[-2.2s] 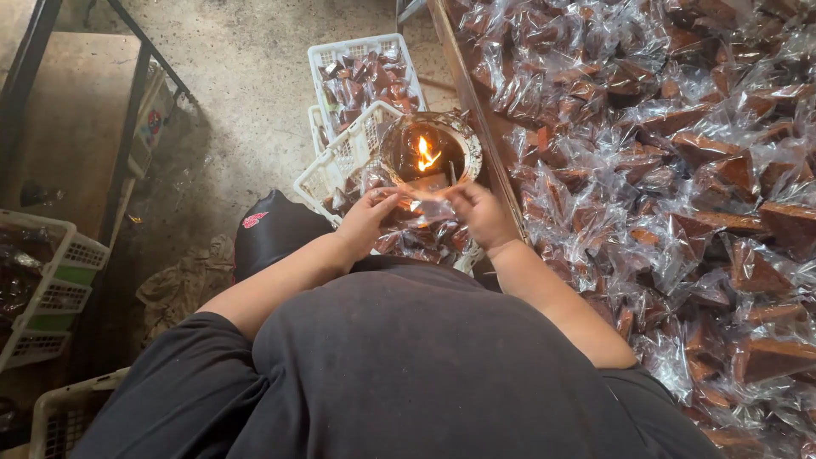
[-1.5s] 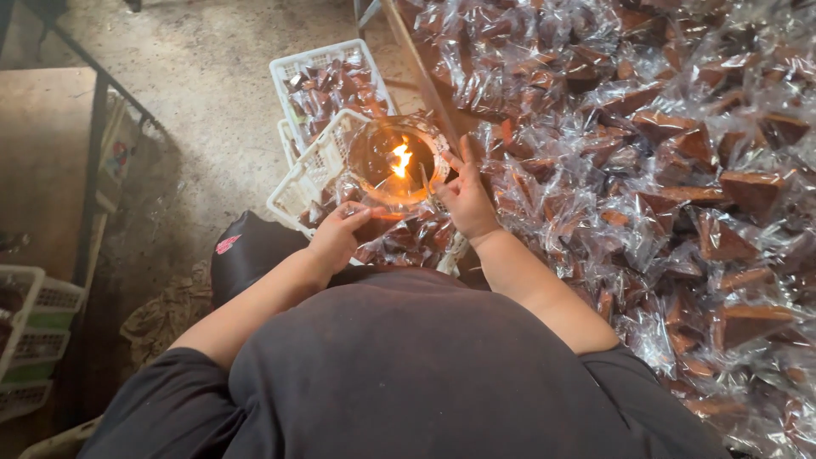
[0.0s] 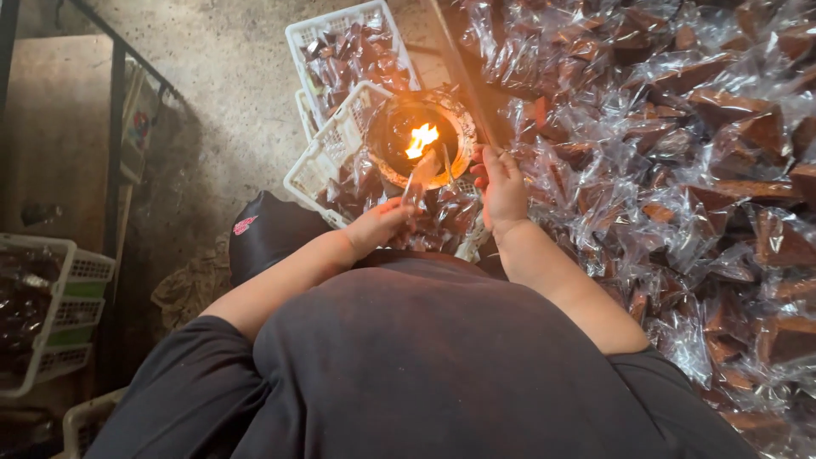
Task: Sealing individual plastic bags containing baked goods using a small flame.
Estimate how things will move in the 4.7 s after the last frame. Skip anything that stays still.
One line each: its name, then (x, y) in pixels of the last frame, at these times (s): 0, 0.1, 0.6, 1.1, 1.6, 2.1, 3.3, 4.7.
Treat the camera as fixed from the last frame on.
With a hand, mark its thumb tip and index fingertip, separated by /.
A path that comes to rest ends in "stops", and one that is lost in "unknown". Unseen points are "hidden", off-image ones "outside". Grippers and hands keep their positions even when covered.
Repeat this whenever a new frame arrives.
cake slice in clear plastic bag: (418, 187) (404, 187) (427, 196) (412, 222) hidden hidden hidden hidden
cake slice in clear plastic bag: hidden hidden hidden hidden (528, 151) (532, 141) (417, 214) (392, 192)
left hand: (413, 210)/(419, 213) (403, 197)/(412, 202) (423, 219)/(425, 217) (405, 209)/(405, 200) (387, 206)/(382, 190) (393, 206)/(393, 191) (407, 205)/(409, 188) (412, 211)/(399, 202)
right hand: (487, 149)/(480, 149) (481, 153)/(474, 152) (437, 189)/(439, 192) (433, 197)/(437, 198) (513, 164)/(524, 145) (563, 131)/(564, 130) (416, 208)/(413, 184) (417, 197)/(422, 196)

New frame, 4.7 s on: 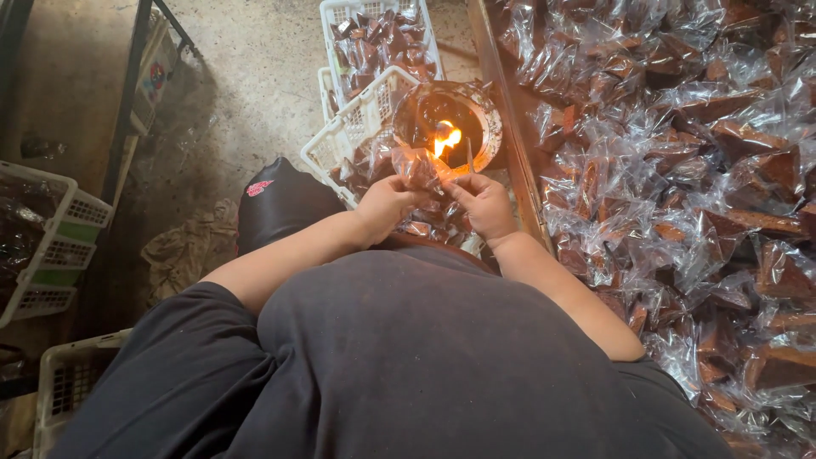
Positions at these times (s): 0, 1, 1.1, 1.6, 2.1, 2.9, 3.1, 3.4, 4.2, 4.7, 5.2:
cake slice in clear plastic bag: (418, 173) (439, 186) (434, 187) (429, 190) (441, 198) (433, 164) (436, 164) (454, 188) hidden hidden hidden
cake slice in clear plastic bag: hidden hidden hidden hidden hidden hidden hidden hidden (597, 152) (439, 185) (448, 189)
left hand: (435, 195)/(423, 184) (431, 179)/(427, 175) (430, 172)/(426, 175) (445, 193)/(434, 188) (424, 188)/(418, 191) (438, 179)/(445, 182) (439, 175)/(446, 183) (444, 211)/(447, 191) (401, 179)/(385, 165) (424, 183)/(426, 170) (429, 185)/(427, 183)
right hand: (442, 182)/(446, 183) (447, 175)/(449, 183) (445, 177)/(446, 184) (449, 185)/(441, 171) (448, 185)/(440, 165) (493, 150)/(490, 154) (483, 161)/(480, 160) (463, 169)/(464, 175) (573, 175)/(607, 163) (464, 194)/(462, 185) (482, 181)/(498, 140)

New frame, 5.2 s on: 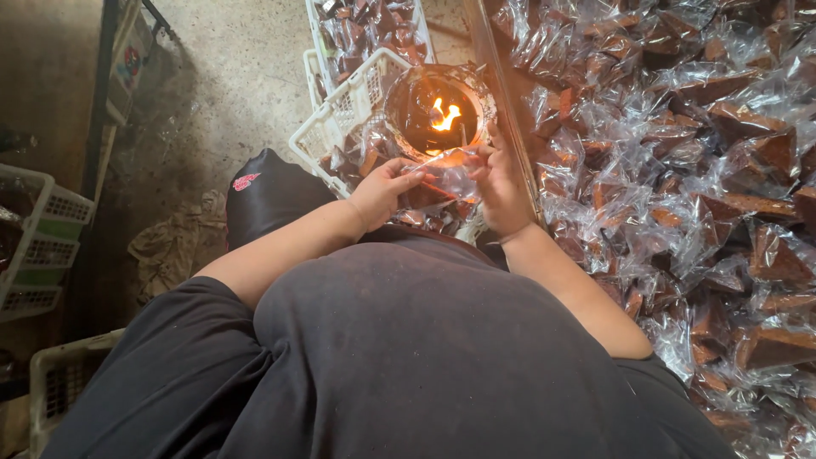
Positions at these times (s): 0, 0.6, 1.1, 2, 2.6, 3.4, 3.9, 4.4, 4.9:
cake slice in clear plastic bag: (445, 177) (433, 180) (449, 179) (444, 172) (376, 150) hidden hidden hidden hidden
cake slice in clear plastic bag: hidden hidden hidden hidden hidden (553, 151) (556, 157) (584, 140) (431, 180)
left hand: (425, 173)/(423, 171) (411, 172)/(414, 156) (449, 212)/(438, 207) (438, 189)/(430, 158) (389, 166)/(357, 153) (403, 183)/(402, 170) (402, 183)/(402, 171) (406, 181)/(409, 171) (408, 172)/(403, 144)
right hand: (481, 169)/(496, 125) (450, 179)/(446, 185) (443, 184)/(443, 173) (463, 164)/(462, 170) (552, 149)/(583, 132) (545, 169)/(561, 160) (566, 142)/(569, 145) (620, 132)/(611, 137) (478, 161)/(468, 143)

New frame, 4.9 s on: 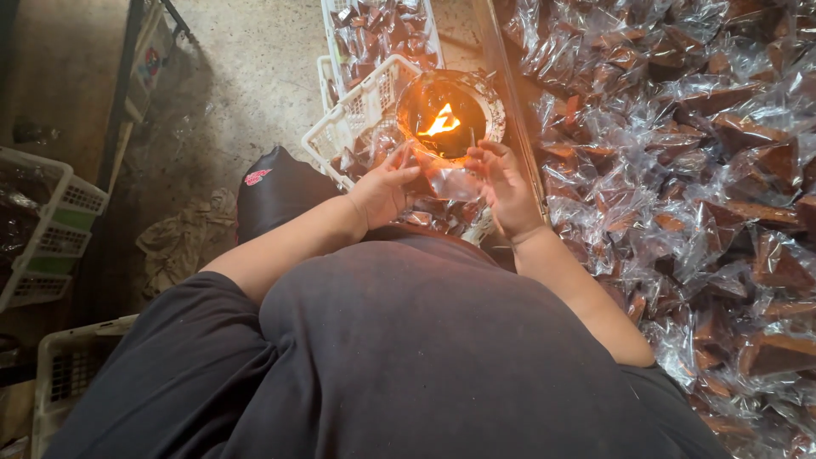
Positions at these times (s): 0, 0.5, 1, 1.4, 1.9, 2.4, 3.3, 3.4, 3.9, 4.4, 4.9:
cake slice in clear plastic bag: (444, 177) (446, 194) (443, 180) (450, 186) (447, 170) (437, 167) (374, 160) (371, 148) hidden hidden hidden
left hand: (421, 170)/(417, 143) (436, 176)/(434, 181) (423, 173)/(417, 165) (444, 214)/(433, 193) (444, 202)/(445, 202) (442, 176)/(452, 184) (378, 169)/(355, 160) (362, 164)/(352, 150) (350, 164)/(341, 162) (349, 166)/(346, 171) (347, 167)/(351, 166)
right hand: (491, 159)/(481, 142) (470, 173)/(482, 144) (466, 174)/(463, 177) (502, 152)/(497, 149) (493, 154)/(483, 147) (476, 166)/(467, 166) (459, 178)/(459, 187) (455, 184)/(454, 193) (517, 202)/(527, 178) (532, 248)/(556, 210) (537, 247)/(557, 224)

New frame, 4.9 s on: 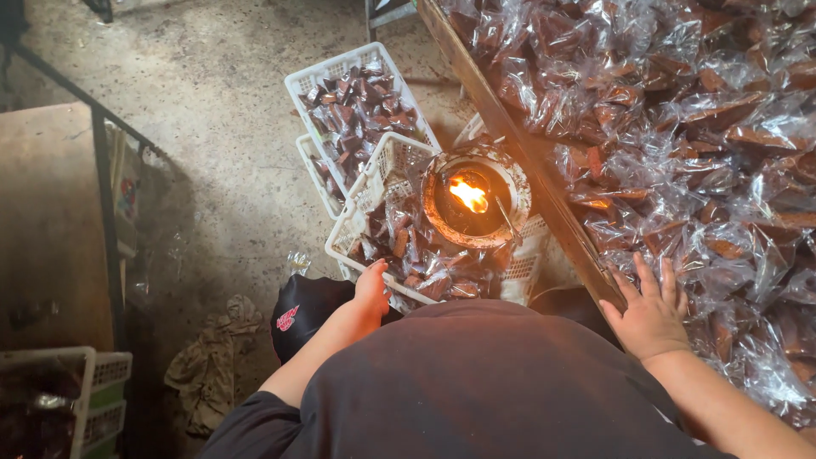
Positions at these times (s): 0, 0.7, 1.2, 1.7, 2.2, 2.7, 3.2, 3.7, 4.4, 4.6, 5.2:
cake slice in clear plastic bag: hidden hidden hidden hidden hidden (586, 200) (677, 184) (482, 266) (490, 275) (489, 283) (498, 291)
left hand: (382, 265)/(383, 260) (379, 264)/(381, 260) (374, 266)/(372, 268) (368, 270)/(360, 270) (362, 274)/(354, 270) (387, 261)/(384, 251) (494, 272)/(501, 265) (469, 268)/(470, 254) (470, 262)/(465, 271) (484, 271)/(477, 262) (475, 274)/(490, 262)
right hand: (604, 302)/(613, 272) (598, 302)/(606, 271) (600, 302)/(610, 272) (601, 303)/(608, 272) (611, 286)/(631, 259) (586, 212)/(599, 208) (654, 187)/(694, 175) (539, 242)/(531, 244) (524, 258)/(518, 261) (500, 275)/(509, 268) (510, 296)/(496, 296)

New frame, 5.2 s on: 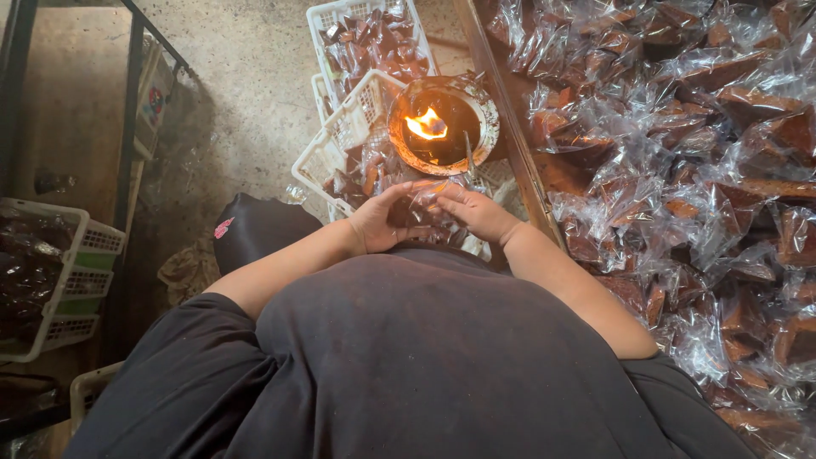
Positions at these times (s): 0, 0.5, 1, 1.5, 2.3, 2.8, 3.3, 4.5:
cake slice in clear plastic bag: (427, 204) (439, 205) (444, 199) (430, 179) (421, 211) hidden hidden hidden
cake slice in clear plastic bag: hidden hidden hidden hidden hidden (522, 154) (422, 193) (445, 209)
left hand: (408, 183)/(432, 181) (429, 189)/(420, 196) (451, 228)/(435, 211) (435, 168)/(448, 180) (421, 195)/(415, 189) (407, 182)/(417, 184) (428, 200)/(423, 177) (448, 235)/(444, 191)
right hand: (432, 205)/(422, 206) (460, 175)/(458, 163) (465, 173)/(463, 189) (486, 159)/(485, 155) (481, 164)/(479, 163) (533, 139)/(529, 144) (458, 180)/(451, 188) (447, 187)/(444, 189)

